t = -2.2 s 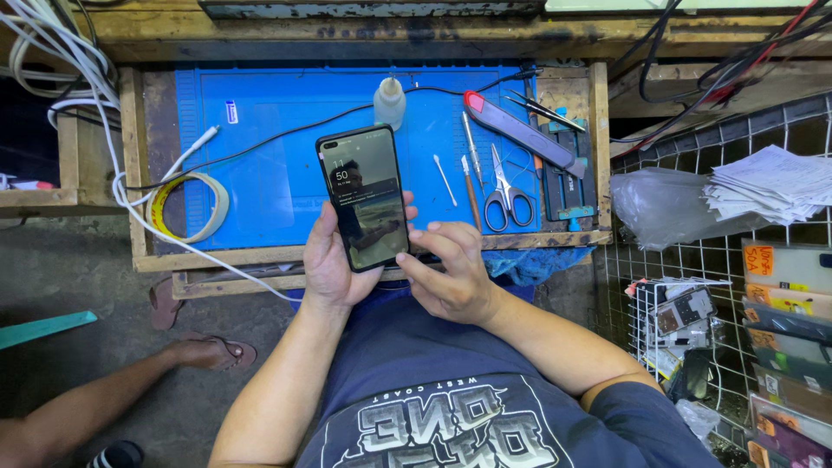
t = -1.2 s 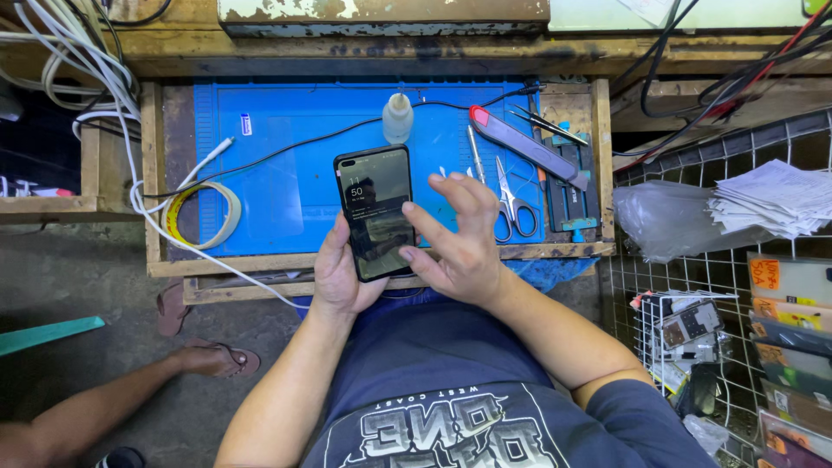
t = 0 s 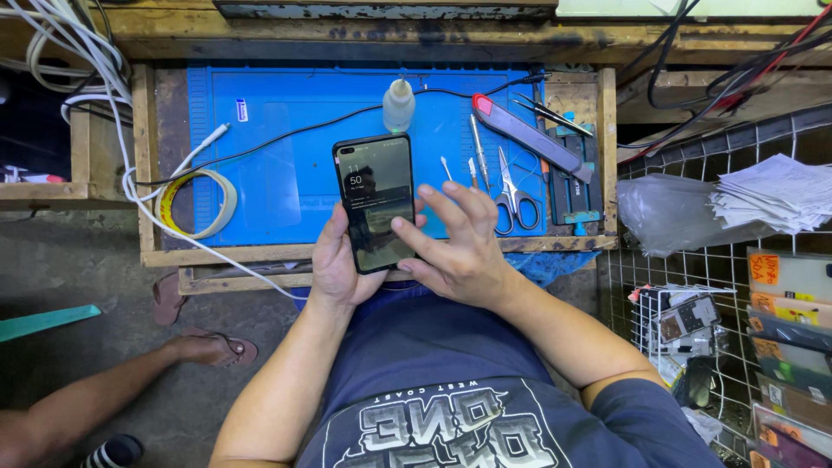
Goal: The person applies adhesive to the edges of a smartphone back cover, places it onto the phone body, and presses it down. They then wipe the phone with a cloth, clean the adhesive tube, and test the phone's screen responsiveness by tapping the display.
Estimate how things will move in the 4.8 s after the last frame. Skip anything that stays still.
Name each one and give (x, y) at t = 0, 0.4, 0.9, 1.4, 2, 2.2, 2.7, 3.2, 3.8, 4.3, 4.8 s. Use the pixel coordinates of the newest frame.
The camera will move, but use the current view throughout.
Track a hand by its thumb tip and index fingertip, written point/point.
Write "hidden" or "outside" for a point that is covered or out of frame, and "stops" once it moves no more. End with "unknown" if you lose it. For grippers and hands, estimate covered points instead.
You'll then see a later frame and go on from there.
black smartphone: (377, 203) (377, 204) (375, 204) (393, 210) (436, 213) (436, 229) (441, 243) (444, 243) (448, 262) (406, 259) (391, 252)
left hand: (333, 207)/(385, 186) (332, 205)/(386, 183) (333, 205)/(386, 184) (358, 225)/(393, 187) (430, 265)/(419, 231) (443, 287)/(423, 239) (442, 299)/(430, 240) (442, 296)/(442, 242) (446, 324)/(450, 260) (395, 267)/(417, 241) (346, 231)/(400, 237)
right hand: (402, 268)/(395, 230) (401, 300)/(386, 270) (405, 281)/(397, 251) (417, 244)/(434, 177) (435, 250)/(462, 162) (451, 256)/(473, 166) (480, 258)/(485, 189) (483, 250)/(491, 204) (502, 287)/(511, 233) (465, 241)/(455, 194) (460, 212)/(443, 193)

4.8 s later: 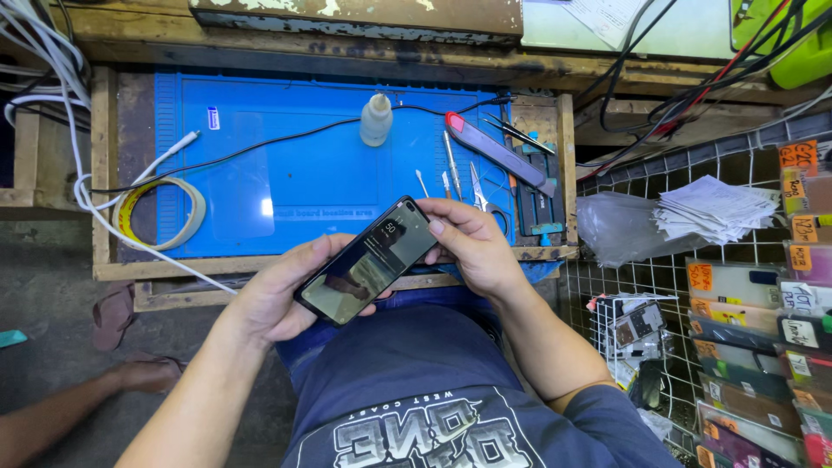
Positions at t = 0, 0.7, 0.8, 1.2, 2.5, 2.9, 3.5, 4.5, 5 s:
black smartphone: (367, 261) (343, 216) (343, 214) (336, 203) (351, 171) stops
left hand: (324, 240)/(376, 246) (348, 260)/(345, 175) (346, 252)/(347, 172) (339, 240)/(351, 164) (357, 214)/(358, 135) (351, 216)/(348, 135) (312, 212)/(306, 132) (333, 212)/(327, 141) (316, 213)/(305, 143)
right hand: (433, 222)/(415, 204) (403, 206)/(392, 191) (400, 206)/(389, 191) (399, 174)/(406, 138) unknown

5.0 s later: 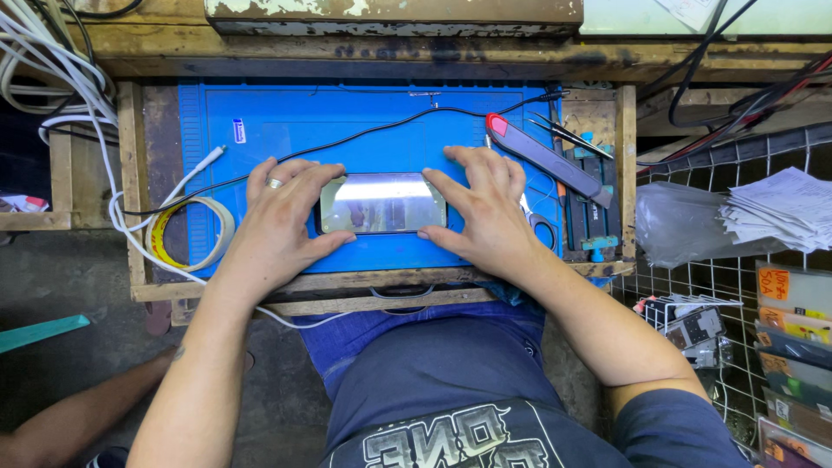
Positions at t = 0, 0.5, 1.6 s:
left hand: (350, 241)/(339, 170) (345, 244)/(337, 172) (331, 236)/(300, 206)
right hand: (425, 238)/(429, 177) (439, 239)/(447, 179) unknown

